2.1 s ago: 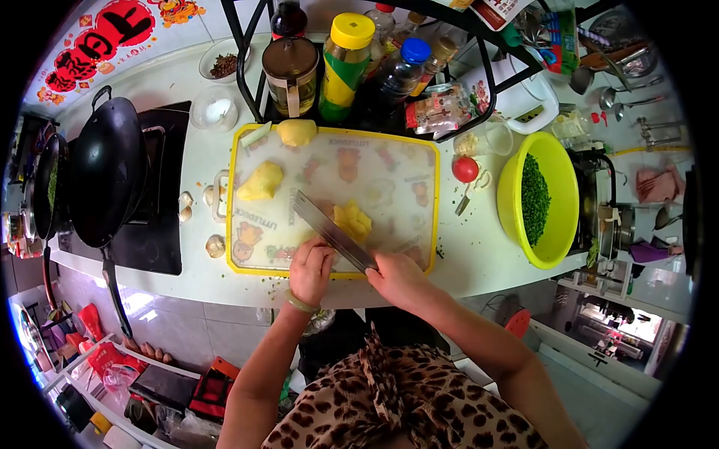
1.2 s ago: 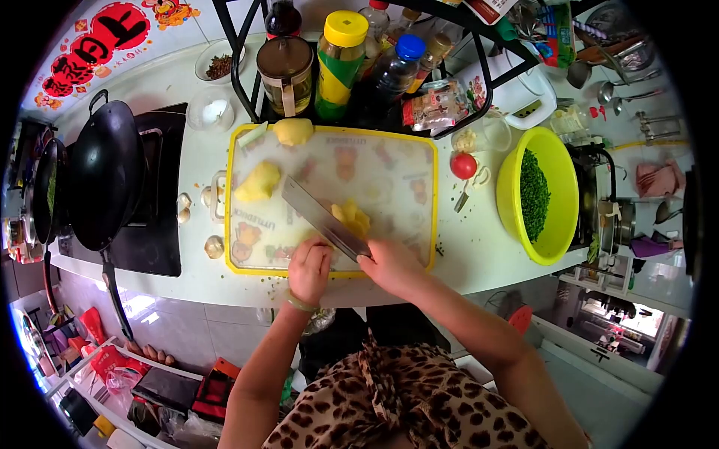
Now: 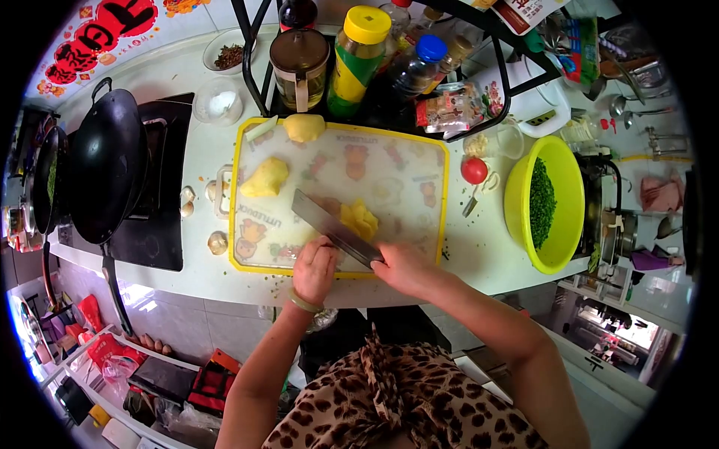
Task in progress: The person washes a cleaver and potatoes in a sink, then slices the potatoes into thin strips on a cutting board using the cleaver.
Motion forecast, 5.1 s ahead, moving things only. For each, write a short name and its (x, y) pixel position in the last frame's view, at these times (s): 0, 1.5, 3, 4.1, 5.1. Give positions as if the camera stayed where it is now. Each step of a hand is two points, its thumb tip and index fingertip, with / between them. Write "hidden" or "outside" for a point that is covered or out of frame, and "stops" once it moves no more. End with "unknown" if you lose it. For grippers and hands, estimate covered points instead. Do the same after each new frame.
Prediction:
steel cleaver: (334, 228) (325, 273) (411, 202) (371, 207) (367, 212)
pile of cut potato slices: (357, 221) (362, 233) (343, 224) (356, 229) (352, 230)
left hand: (323, 237)/(324, 236) (333, 247)/(336, 218) (371, 236)/(380, 226) (352, 235)/(334, 191) (339, 232)/(338, 204)
right hand: (365, 245)/(371, 244) (377, 276)/(383, 261) (420, 235)/(426, 237) (400, 234)/(403, 231) (402, 239)/(405, 235)

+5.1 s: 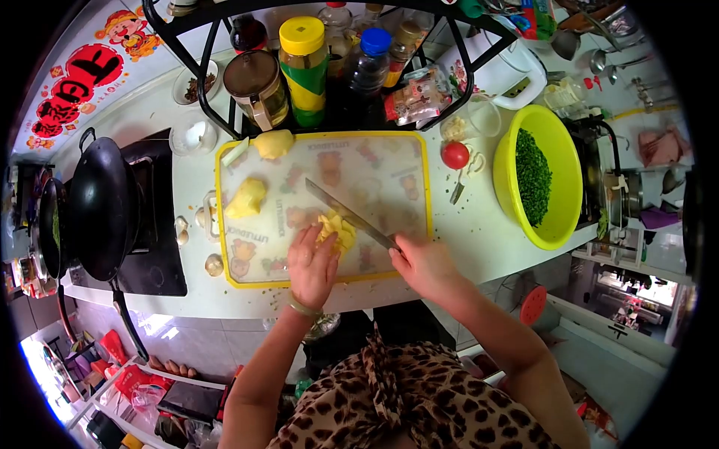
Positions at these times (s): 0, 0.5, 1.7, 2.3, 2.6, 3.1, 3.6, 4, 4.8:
steel cleaver: (347, 213) (335, 216) (329, 192) (332, 189) (345, 217) (349, 218) (338, 207) (346, 218) (348, 218)
pile of cut potato slices: (336, 232) (335, 228) (339, 228) (339, 226) (336, 222) (335, 218) stops
left hand: (325, 236)/(317, 210) (329, 227)/(330, 210) (331, 225)/(332, 210) (331, 227)/(332, 210) (331, 226)/(330, 212) stops
right hand: (385, 234)/(389, 230) (377, 240)/(383, 235) (356, 215)/(365, 216) (356, 216)/(366, 218) (375, 233)/(386, 232) (379, 237)/(389, 235) (366, 224)/(375, 223) (378, 235)/(386, 234) (377, 238)/(387, 236)

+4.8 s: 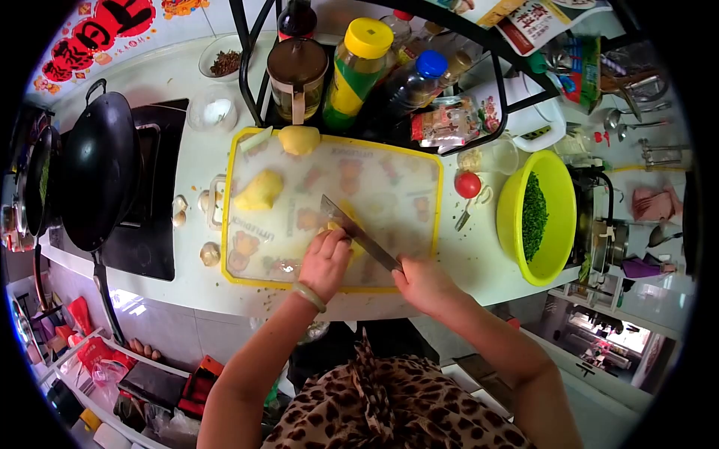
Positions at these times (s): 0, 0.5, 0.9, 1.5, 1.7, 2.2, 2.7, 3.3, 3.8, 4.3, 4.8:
steel cleaver: (357, 231) (352, 215) (356, 233) (356, 229) (358, 232) (344, 204) (358, 235) (330, 197) (353, 234) (350, 234) (342, 207)
right hand: (384, 256)/(393, 255) (376, 241)/(385, 241) (382, 256)/(389, 257) (381, 253)/(391, 252) (382, 257)/(392, 257) (362, 229)/(371, 231) (383, 257)/(392, 258) (351, 224)/(360, 230) (379, 258)/(389, 259) (374, 257)/(383, 258) (358, 230)/(368, 234)

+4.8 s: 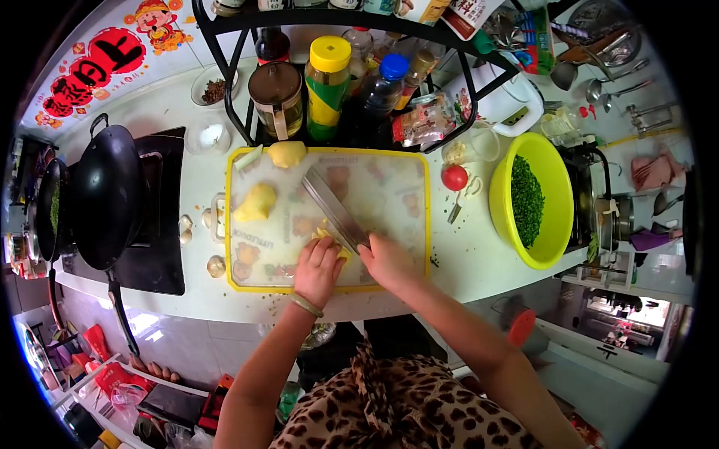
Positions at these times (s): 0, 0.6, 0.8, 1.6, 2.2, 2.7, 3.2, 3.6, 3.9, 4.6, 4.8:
steel cleaver: (334, 209) (338, 232) (325, 209) (323, 219) (343, 235) (335, 236) (338, 239) (333, 223) (340, 239) (336, 238) (329, 233)
right hand: (351, 229)/(362, 232) (362, 253)/(372, 251) (345, 234)/(355, 236) (344, 238)/(355, 241) (368, 256)/(379, 256) (358, 256)/(368, 256) (367, 260)/(373, 256) (356, 244)/(365, 243) (367, 257)/(376, 256) (361, 254)/(374, 253) (354, 252)/(362, 252)

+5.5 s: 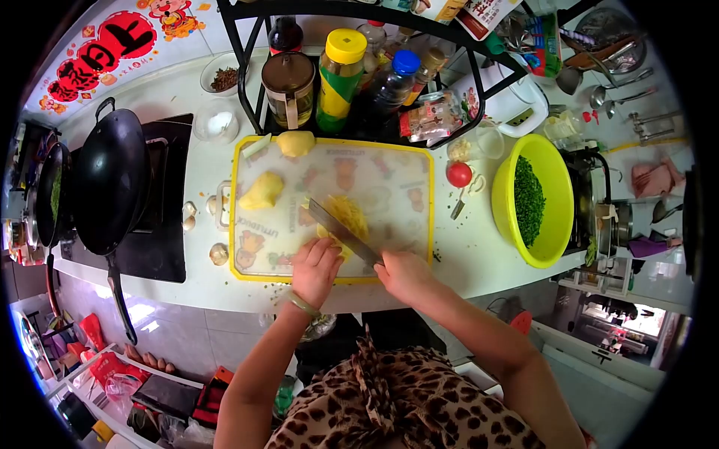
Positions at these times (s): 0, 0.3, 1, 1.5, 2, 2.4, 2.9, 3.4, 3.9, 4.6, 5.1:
steel cleaver: (342, 231) (337, 229) (340, 228) (350, 222) (359, 222) (362, 223) (341, 235) (325, 218) (327, 232) (320, 228) (329, 231)
left hand: (329, 242)/(326, 230) (329, 240)/(327, 231) (320, 241)/(312, 223) (309, 233)/(312, 217) (300, 217)/(310, 206) (324, 248)/(332, 237) (325, 245)/(329, 237) stops
right hand: (368, 250)/(377, 248) (361, 248)/(370, 246) (364, 250)/(374, 248) (369, 246)/(379, 247) (375, 247)/(384, 245) (378, 248)/(387, 247) (366, 255)/(376, 255) (347, 241)/(354, 242) (353, 249)/(363, 248) (347, 248)/(356, 248) (357, 248)/(367, 248)

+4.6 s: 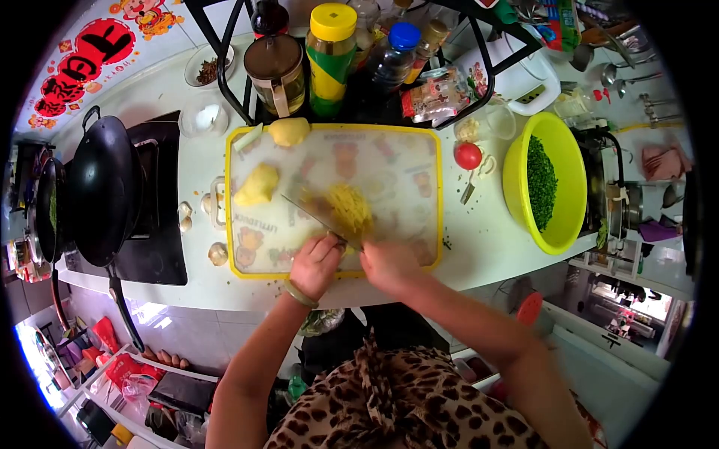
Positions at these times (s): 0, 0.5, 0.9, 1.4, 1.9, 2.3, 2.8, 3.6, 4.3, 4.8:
steel cleaver: (322, 220) (332, 223) (330, 215) (321, 212) (336, 230) (309, 208) (334, 225) (339, 225) (331, 232) (329, 221)
left hand: (326, 239)/(329, 231) (326, 241)/(328, 232) (326, 237)/(329, 233) (326, 240)/(329, 233) (327, 234)/(326, 231) (326, 235)/(328, 231) (317, 240)/(319, 233) (314, 235)/(313, 233) (318, 241)/(323, 233) (318, 242)/(322, 236)
right hand: (353, 240)/(362, 238) (363, 240)/(373, 239) (360, 232)/(370, 232) (349, 236)/(357, 235) (367, 244)/(374, 244) (336, 231)/(349, 231) (361, 244)/(371, 242) (364, 247)/(375, 244) (362, 249)/(365, 247) (358, 241)/(364, 238)

